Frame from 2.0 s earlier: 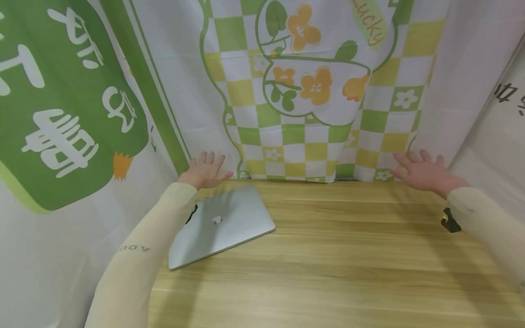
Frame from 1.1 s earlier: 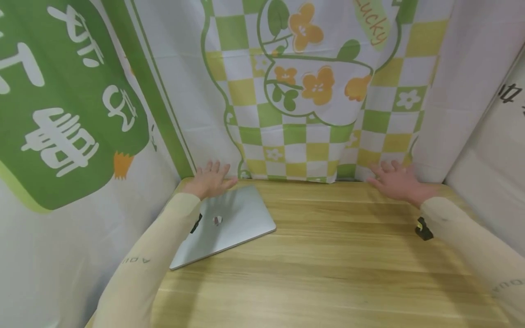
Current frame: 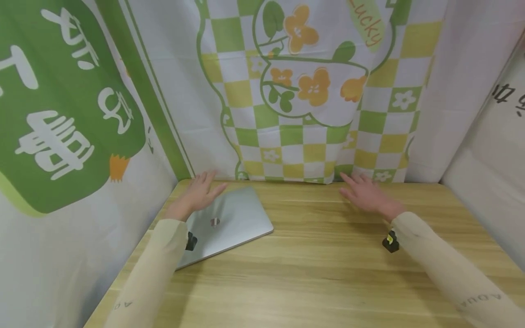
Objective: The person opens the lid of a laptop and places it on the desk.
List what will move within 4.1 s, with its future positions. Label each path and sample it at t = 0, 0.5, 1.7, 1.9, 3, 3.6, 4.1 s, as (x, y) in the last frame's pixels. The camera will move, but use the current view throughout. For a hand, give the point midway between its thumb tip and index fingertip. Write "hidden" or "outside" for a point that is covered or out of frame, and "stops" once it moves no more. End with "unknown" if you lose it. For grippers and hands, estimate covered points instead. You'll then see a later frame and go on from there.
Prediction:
left hand: (214, 177) (201, 181) (185, 194) (185, 195) (174, 205) (167, 211) (169, 223)
right hand: (331, 180) (319, 184) (292, 200) (289, 201) (265, 212) (255, 213) (255, 213)

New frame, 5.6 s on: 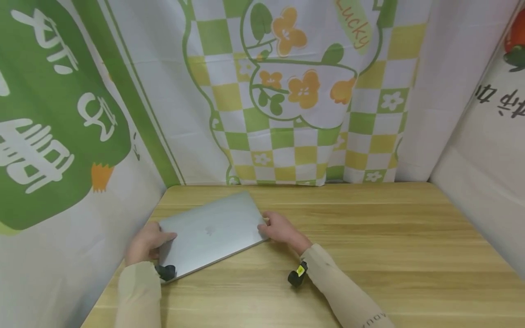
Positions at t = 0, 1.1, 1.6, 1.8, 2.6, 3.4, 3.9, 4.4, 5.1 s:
silver laptop: (212, 233) (219, 232) (221, 232) (223, 232) (228, 232) (236, 233) (240, 233) (245, 234) (255, 235)
left hand: (163, 232) (170, 232) (172, 232) (173, 232) (180, 231) (189, 231) (194, 231) (199, 232) (208, 230)
right hand: (254, 219) (260, 220) (263, 221) (263, 221) (269, 222) (275, 224) (280, 225) (285, 228) (294, 231)

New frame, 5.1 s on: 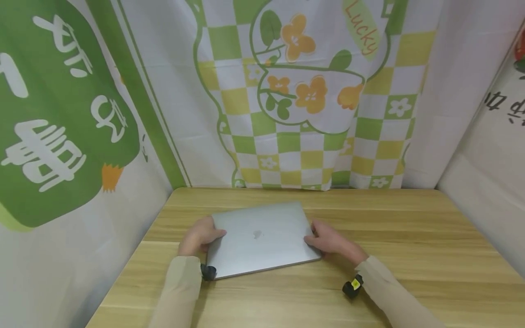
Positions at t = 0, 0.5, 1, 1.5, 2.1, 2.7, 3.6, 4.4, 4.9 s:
silver laptop: (260, 238) (268, 239) (273, 240) (279, 241) (285, 241) (292, 242) (304, 244) (311, 247) (313, 249)
left hand: (213, 232) (220, 232) (227, 231) (232, 231) (239, 230) (246, 230) (256, 230) (262, 228) (263, 227)
right hand: (299, 235) (307, 238) (313, 240) (319, 242) (325, 245) (334, 247) (345, 246) (352, 248) (355, 250)

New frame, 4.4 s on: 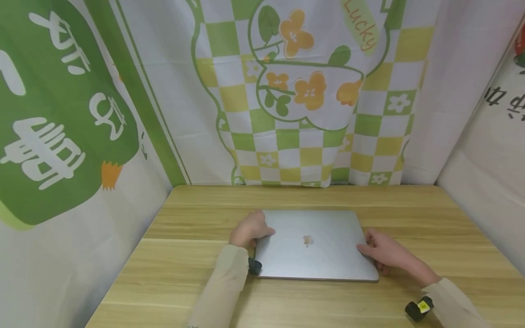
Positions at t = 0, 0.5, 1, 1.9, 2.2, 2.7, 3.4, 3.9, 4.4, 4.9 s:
left hand: (262, 225) (262, 224) (262, 223) (265, 234) (267, 232) (267, 237) (265, 249) (263, 251) (260, 258) (257, 260)
right hand: (351, 245) (355, 247) (356, 247) (357, 247) (357, 244) (349, 243) (331, 252) (319, 258) (311, 267) (305, 275)

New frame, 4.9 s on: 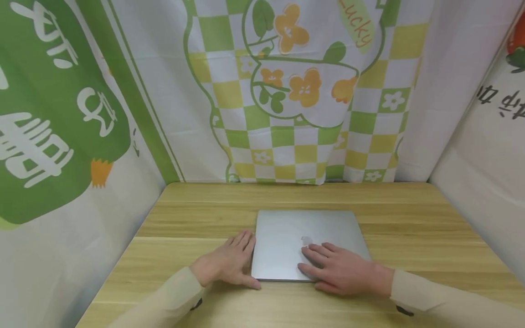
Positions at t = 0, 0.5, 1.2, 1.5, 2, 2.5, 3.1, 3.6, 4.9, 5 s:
right hand: (298, 272) (297, 271) (301, 266) (302, 267) (302, 266) stops

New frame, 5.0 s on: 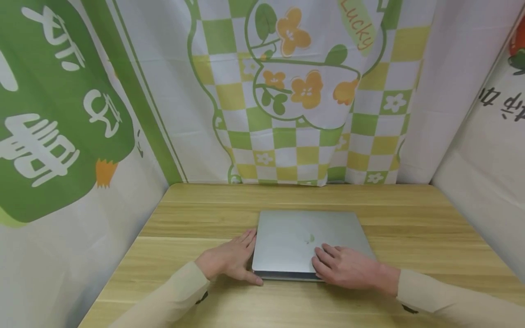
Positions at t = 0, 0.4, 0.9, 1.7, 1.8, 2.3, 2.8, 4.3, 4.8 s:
right hand: (306, 264) (308, 262) (309, 257) (310, 248) (310, 247) (311, 242) (311, 238) (311, 211) (313, 205)

